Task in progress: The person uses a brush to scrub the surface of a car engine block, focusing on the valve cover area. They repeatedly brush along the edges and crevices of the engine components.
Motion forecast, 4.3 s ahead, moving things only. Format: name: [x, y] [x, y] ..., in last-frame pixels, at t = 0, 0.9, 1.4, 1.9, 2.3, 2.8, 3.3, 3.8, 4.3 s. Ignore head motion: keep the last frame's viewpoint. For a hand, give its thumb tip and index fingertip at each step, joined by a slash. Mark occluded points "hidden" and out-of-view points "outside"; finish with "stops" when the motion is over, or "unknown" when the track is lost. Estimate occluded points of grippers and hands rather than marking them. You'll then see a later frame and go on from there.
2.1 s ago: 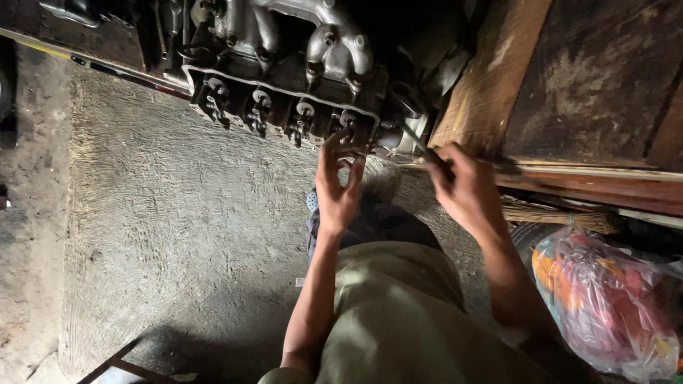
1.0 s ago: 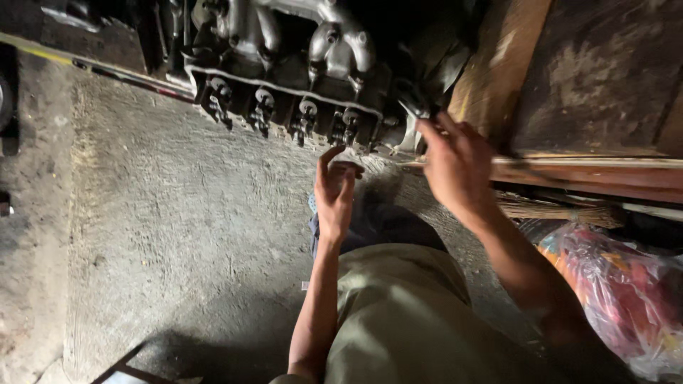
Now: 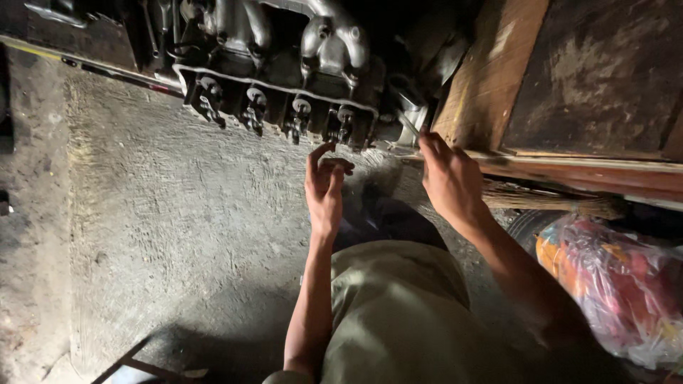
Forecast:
thin brush with a dark wooden handle: [423, 139] [438, 166] [428, 153] [428, 146] [418, 151] [403, 149] [407, 143] [399, 156] [415, 133]
left hand: [339, 167]/[333, 144] [333, 171]/[326, 149] [337, 173]/[334, 151] [338, 172]/[333, 150] [338, 171]/[335, 151] [339, 170]/[333, 148] [338, 165]/[332, 145] [333, 162]/[329, 144] [334, 162]/[323, 132]
right hand: [431, 151]/[425, 137] [442, 179]/[444, 164] [434, 162]/[434, 160] [431, 157]/[433, 153] [417, 157]/[420, 150] [402, 155]/[407, 152] [407, 146]/[412, 139] [396, 164]/[400, 152] [413, 139]/[416, 126]

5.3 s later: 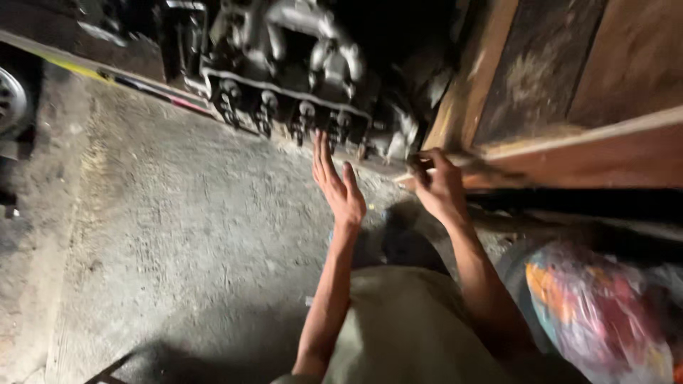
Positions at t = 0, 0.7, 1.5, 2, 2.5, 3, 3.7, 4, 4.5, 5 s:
thin brush with a dark wooden handle: [415, 163] [399, 178] [411, 165] [396, 169] [398, 176] [399, 174] [397, 168] [411, 160] [396, 170] [402, 172]
right hand: [412, 164]/[418, 155] [398, 187]/[403, 176] [411, 174]/[417, 162] [391, 172]/[396, 169] [398, 188]/[403, 177] [399, 180]/[402, 174] [392, 173]/[400, 167] [403, 165]/[412, 155] [391, 181]/[396, 174] [400, 182]/[406, 176]

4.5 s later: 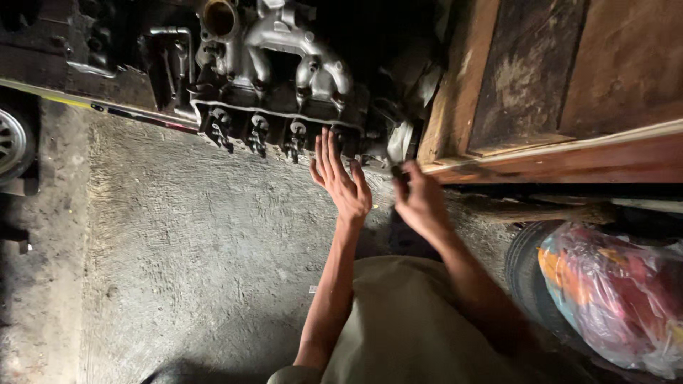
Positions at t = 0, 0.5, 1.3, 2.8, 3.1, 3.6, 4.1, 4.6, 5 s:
thin brush with a dark wooden handle: [398, 172] [404, 173] [417, 134] [361, 119] [343, 49] outside outside outside outside
left hand: [354, 160]/[328, 134] [342, 158]/[319, 133] [333, 181]/[315, 154] [306, 120]/[305, 115] [228, 67]/[236, 54] [177, 2]/outside outside outside outside
right hand: [394, 182]/[399, 175] [403, 183]/[408, 177] [412, 140]/[419, 131] [339, 116]/[330, 118] [327, 34]/[326, 41] outside outside outside outside

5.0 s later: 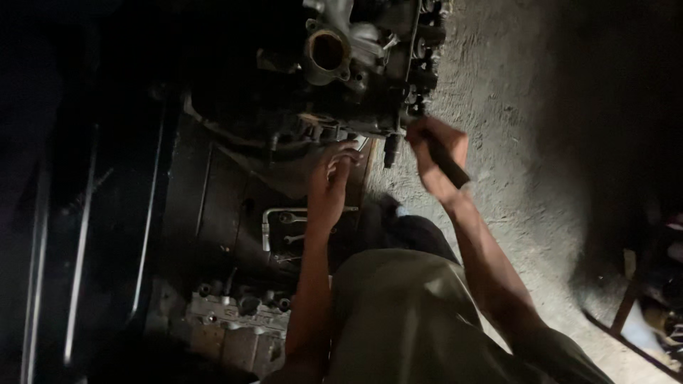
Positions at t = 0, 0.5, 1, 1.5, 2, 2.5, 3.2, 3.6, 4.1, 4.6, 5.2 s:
thin brush with a dark wooden handle: [434, 147] [434, 150] [410, 191] [423, 191] [450, 190] [456, 197] [474, 180] [470, 185] [449, 200] [445, 210] [453, 222]
left hand: [347, 159]/[354, 146] [337, 161]/[346, 149] [330, 157]/[336, 144] [328, 156]/[331, 140] [332, 155]/[333, 137] [329, 155]/[329, 135] [331, 156]/[331, 137] [337, 159]/[340, 143] [385, 183]/[386, 174] [382, 178]/[383, 177] [375, 178]/[371, 159]
right hand: [421, 137]/[412, 137] [420, 128]/[407, 129] [399, 174]/[393, 174] [456, 165]/[423, 175] [441, 164]/[422, 170] [447, 168]/[427, 164] [462, 160]/[443, 174] [466, 161]/[440, 170] [442, 187]/[434, 200] [435, 199]/[427, 194] [442, 205]/[443, 209]

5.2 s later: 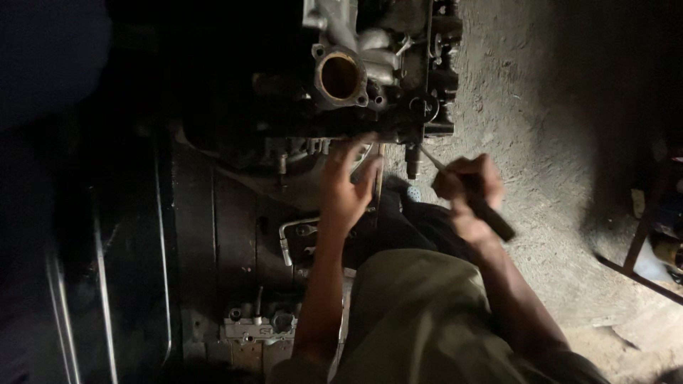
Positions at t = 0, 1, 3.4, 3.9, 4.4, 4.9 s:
thin brush with a dark wooden handle: [467, 193] [450, 204] [447, 171] [452, 170] [422, 168] [442, 143]
left hand: [379, 158]/[373, 138] [344, 147]/[334, 126] [342, 144]/[326, 121] [339, 145]/[322, 123] [350, 143]/[331, 119] [351, 142]/[333, 120]
right hand: [454, 177]/[455, 181] [439, 186]/[445, 175] [454, 134]/[457, 141] [469, 153]/[458, 160] [418, 160]/[407, 155] [452, 129]/[431, 124]

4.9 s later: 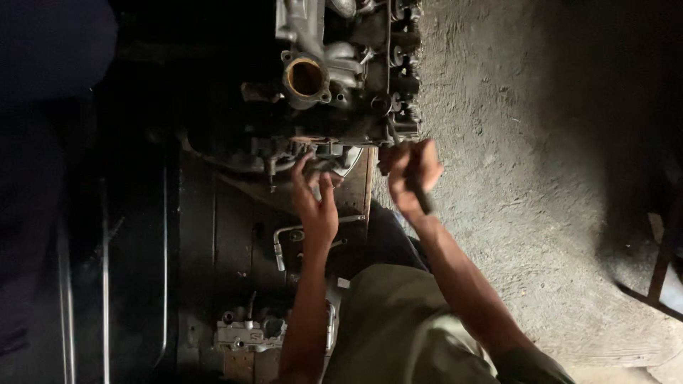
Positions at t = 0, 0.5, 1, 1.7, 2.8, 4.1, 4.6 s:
thin brush with a dark wooden handle: [411, 173] [392, 207] [410, 209] [385, 212] [423, 198] [423, 192] [432, 190]
left hand: [326, 172]/[313, 152] [320, 166]/[305, 145] [318, 163]/[305, 145] [318, 166]/[303, 145] [320, 168]/[307, 146] [337, 170]/[325, 150] [337, 167]/[327, 146]
right hand: [418, 160]/[402, 156] [382, 208]/[383, 193] [424, 188]/[407, 199] [402, 197]/[387, 194] [432, 172]/[420, 174] [410, 162]/[407, 168] [412, 167]/[408, 170]

